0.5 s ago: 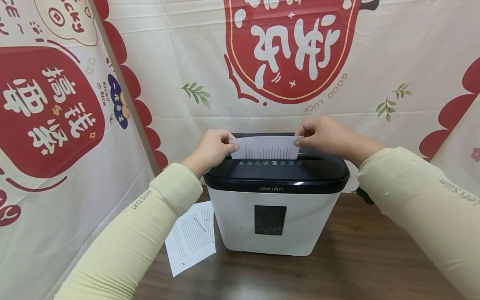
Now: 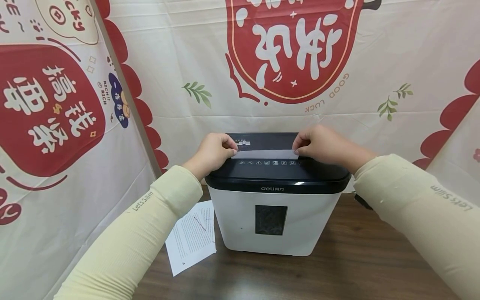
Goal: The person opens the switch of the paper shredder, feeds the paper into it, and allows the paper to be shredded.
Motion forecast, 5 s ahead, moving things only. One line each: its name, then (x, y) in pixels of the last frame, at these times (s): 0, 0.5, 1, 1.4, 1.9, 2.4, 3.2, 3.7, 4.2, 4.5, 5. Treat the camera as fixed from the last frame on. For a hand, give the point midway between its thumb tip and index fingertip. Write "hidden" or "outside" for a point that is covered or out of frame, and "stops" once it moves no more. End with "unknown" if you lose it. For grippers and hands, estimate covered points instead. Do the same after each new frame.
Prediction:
left hand: (244, 151) (239, 151) (218, 149) (198, 159) (184, 181) (176, 197) (173, 211) (177, 216) (175, 224) stops
right hand: (301, 153) (303, 157) (310, 159) (320, 163) (332, 172) (340, 180) stops

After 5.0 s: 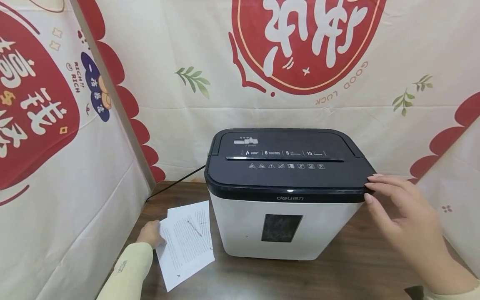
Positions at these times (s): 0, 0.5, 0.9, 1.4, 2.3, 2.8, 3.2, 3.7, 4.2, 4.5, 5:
printed sheet with thick red mark: (185, 247) (184, 246) (182, 246) (180, 246) (176, 244) (177, 242) (173, 236) (169, 246) (181, 256) (196, 258) (229, 258)
left hand: (168, 233) (167, 236) (165, 238) (164, 238) (163, 241) (162, 240) (158, 244) (150, 252) (163, 257) (174, 257) (199, 255)
right hand: (375, 192) (375, 190) (375, 190) (375, 191) (376, 192) (375, 192) (375, 192) (376, 193) (376, 194) (377, 195) (374, 204)

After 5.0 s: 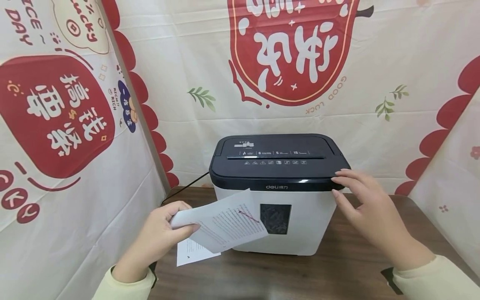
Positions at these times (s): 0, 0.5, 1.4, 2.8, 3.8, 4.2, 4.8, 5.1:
printed sheet with thick red mark: (223, 223) (249, 216) (271, 203) (280, 135) (273, 115) (272, 114) (270, 120) (271, 123)
left hand: (203, 225) (226, 215) (245, 189) (254, 112) (252, 95) (252, 95) (253, 101) (255, 106)
right hand: (341, 188) (314, 208) (315, 205) (320, 136) (308, 114) (305, 114) (301, 120) (301, 124)

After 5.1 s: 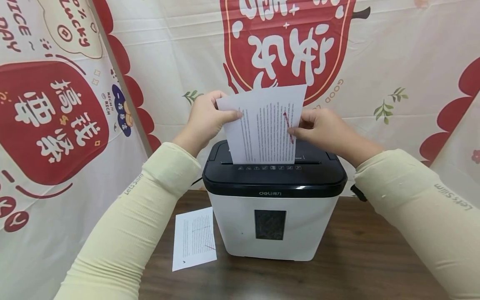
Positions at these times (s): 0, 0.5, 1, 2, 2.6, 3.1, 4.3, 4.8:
printed sheet with thick red mark: (263, 127) (264, 133) (265, 140) (266, 157) (265, 162) hidden hidden hidden
left hand: (247, 110) (249, 121) (249, 131) (247, 157) (242, 157) (229, 150) (187, 181) (180, 205)
right hand: (294, 129) (296, 137) (296, 140) (299, 158) (299, 160) (303, 161) (332, 172) (338, 181)

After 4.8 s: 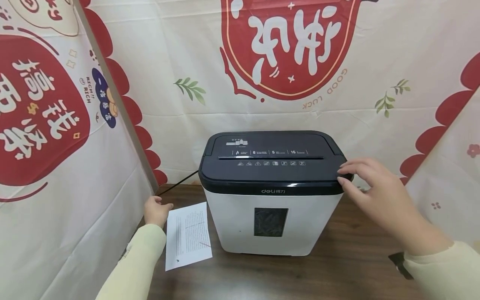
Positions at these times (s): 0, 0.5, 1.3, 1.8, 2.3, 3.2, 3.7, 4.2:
printed sheet with blue and red lines: (188, 236) (188, 236) (190, 234) (187, 237) (186, 238) (187, 239) (180, 239) (176, 237)
left hand: (173, 202) (173, 218) (180, 233) (177, 238) (175, 239) (176, 241) (173, 243) (168, 239)

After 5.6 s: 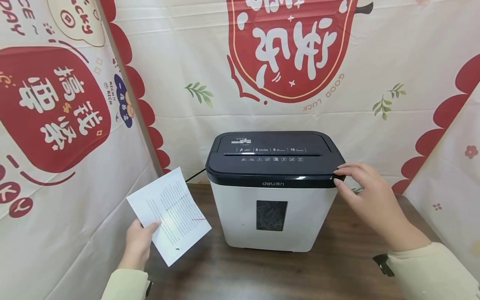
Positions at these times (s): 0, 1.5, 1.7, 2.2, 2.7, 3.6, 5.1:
printed sheet with blue and red lines: (169, 216) (227, 204) (241, 203) (263, 200) (275, 192) (283, 145) (273, 109)
left hand: (162, 218) (218, 202) (231, 200) (253, 195) (260, 184) (266, 141) (261, 107)
right hand: (343, 178) (328, 190) (323, 193) (313, 192) (315, 190) (319, 148) (308, 110)

